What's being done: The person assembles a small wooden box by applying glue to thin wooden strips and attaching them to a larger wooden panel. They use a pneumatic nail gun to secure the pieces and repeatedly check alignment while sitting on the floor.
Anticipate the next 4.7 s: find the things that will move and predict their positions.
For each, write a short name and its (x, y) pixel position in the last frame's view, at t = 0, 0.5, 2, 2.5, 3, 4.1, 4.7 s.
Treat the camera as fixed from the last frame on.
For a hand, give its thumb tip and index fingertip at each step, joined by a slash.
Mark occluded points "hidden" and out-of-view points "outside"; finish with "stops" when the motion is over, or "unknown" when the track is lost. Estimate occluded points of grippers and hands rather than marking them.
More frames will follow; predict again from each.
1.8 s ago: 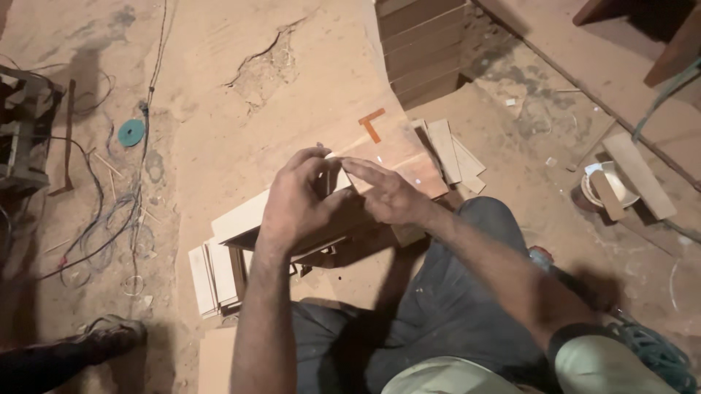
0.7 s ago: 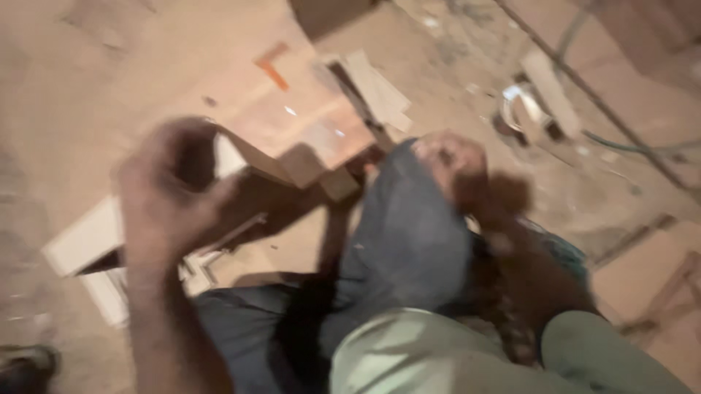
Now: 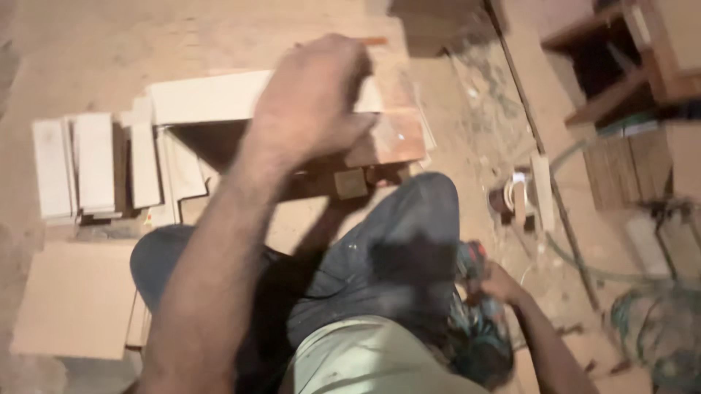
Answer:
shallow wooden box: (263, 129) (270, 131) (273, 134) (275, 137) (273, 131) (268, 147) (262, 151)
pneumatic nail gun: (471, 274) (586, 190) (500, 107) (499, 93) (497, 77) (442, 78) (448, 76)
left hand: (357, 109)/(350, 84) (372, 91)/(371, 70) (378, 94)/(382, 75) (373, 81)/(377, 58) (366, 81)/(373, 60) (226, 132)/(188, 94) (196, 134)/(190, 88)
right hand: (469, 285)/(465, 277) (604, 203)/(592, 185) (485, 61)/(455, 41) (476, 35)/(460, 39) (459, 47)/(480, 66) (455, 33)/(447, 27) (460, 53)/(451, 46)

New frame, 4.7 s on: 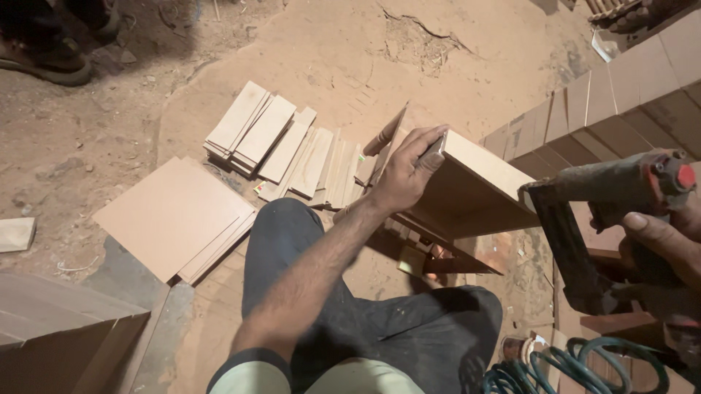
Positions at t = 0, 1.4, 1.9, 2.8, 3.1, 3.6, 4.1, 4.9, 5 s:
pneumatic nail gun: (611, 228) (615, 232) (615, 233) (592, 188) (546, 150) (536, 144) (533, 146) (530, 154) (534, 156)
left hand: (442, 155)/(445, 128) (442, 161)/(444, 139) (439, 156)/(443, 143) (445, 159)/(432, 112) (447, 161)/(436, 114) (447, 159)/(438, 113) (444, 161)/(433, 113) (440, 158)/(424, 108) (440, 154)/(422, 103)
right hand: (619, 220)/(602, 212) (629, 220)/(617, 216) (628, 222)/(614, 215) (623, 179)/(602, 169) (580, 125)/(554, 136) (579, 121)/(550, 128) (572, 133)/(550, 134) (554, 152)/(549, 145) (551, 153)/(547, 144)

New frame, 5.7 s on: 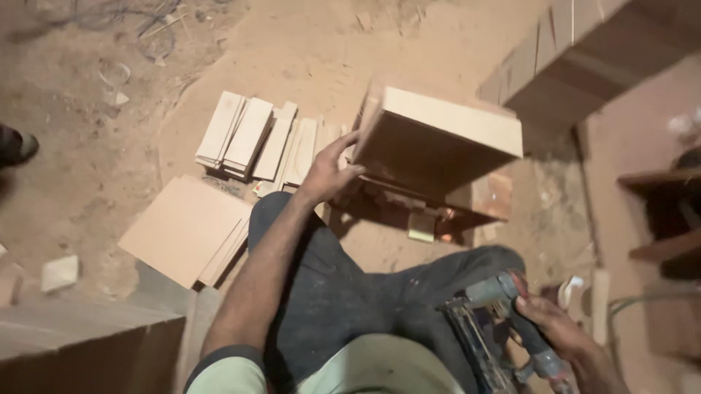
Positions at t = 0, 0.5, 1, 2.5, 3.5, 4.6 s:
shallow wooden box: (433, 142) (404, 145) (407, 157) (441, 142) (444, 143) (454, 132)
left hand: (364, 166)/(358, 128) (343, 173)/(343, 153) (338, 184)/(341, 158) (490, 158)/(515, 123) (489, 156)/(525, 108) (492, 150)/(529, 99)
right hand: (517, 298)/(506, 312) (490, 269)/(498, 247) (440, 228)/(441, 203) (460, 181)/(495, 128) (467, 181)/(504, 130) (479, 244)/(493, 219)

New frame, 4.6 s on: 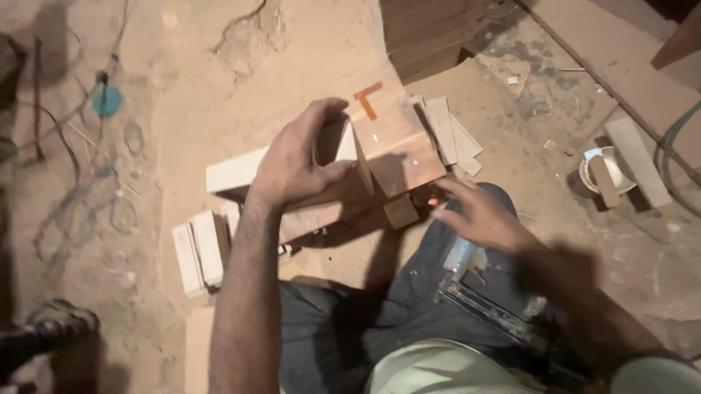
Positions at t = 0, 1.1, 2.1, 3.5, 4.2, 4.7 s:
shallow wooden box: (296, 181) (288, 173) (286, 175) (297, 165) (289, 185) (290, 188)
pneumatic nail gun: (482, 290) (466, 119) (411, 102) (357, 114) (364, 87) (401, 60)
left hand: (345, 165)/(337, 103) (332, 140)/(343, 99) (328, 139)/(344, 109) (271, 168)/(229, 152) (267, 175)/(246, 164) (259, 177)/(213, 151)
right hand: (438, 218)/(440, 184) (490, 99)/(477, 75) (423, 60)/(442, 66) (379, 86)/(371, 66) (392, 62)/(389, 41) (428, 40)/(433, 31)

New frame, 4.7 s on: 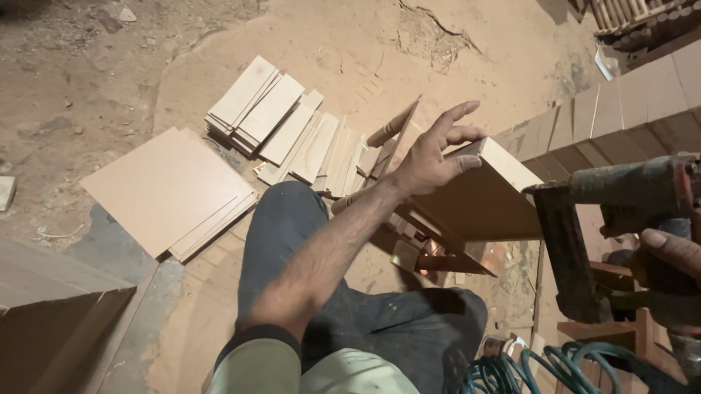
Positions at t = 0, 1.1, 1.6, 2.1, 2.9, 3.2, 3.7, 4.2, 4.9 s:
shallow wooden box: (484, 197) (498, 200) (495, 200) (497, 199) (504, 200) (520, 198) (527, 243) (452, 276) (424, 271)
pneumatic nail gun: (619, 230) (612, 159) (602, 162) (605, 161) (595, 176) (571, 376) outside outside outside
left hand: (480, 163)/(474, 103) (501, 153)/(471, 108) (497, 155)/(470, 109) (496, 156)/(464, 106) (492, 153)/(462, 104) (506, 163)/(479, 116) (479, 215)/(472, 177) (392, 285)/(386, 263) (357, 258)/(347, 230)
right hand: (635, 239)/(622, 231) (624, 147)/(608, 126) (618, 154)/(602, 138) (620, 159)/(602, 134) (608, 206)/(603, 169) (590, 383)/(580, 357) (474, 392)/(482, 388) (489, 363)/(488, 355) (433, 358)/(447, 312)

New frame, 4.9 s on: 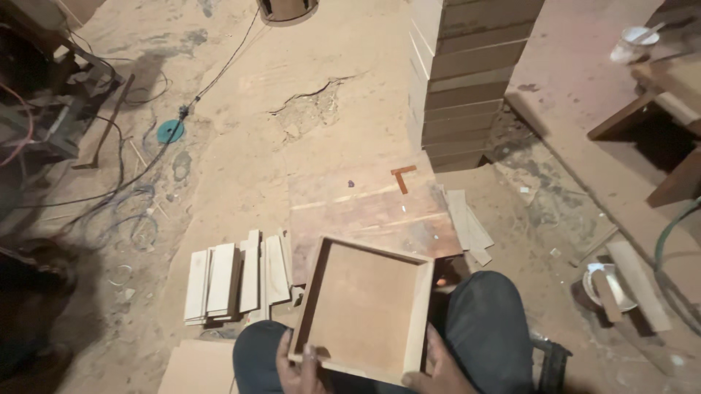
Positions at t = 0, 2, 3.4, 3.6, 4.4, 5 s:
shallow wooden box: (364, 309) outside hidden hidden hidden hidden
left hand: (309, 349)/(289, 336) (353, 235)/(339, 222) (356, 233)/(342, 216) (353, 229)/(341, 215) (354, 244)/(351, 242) outside
right hand: (406, 377)/(415, 319) outside unknown

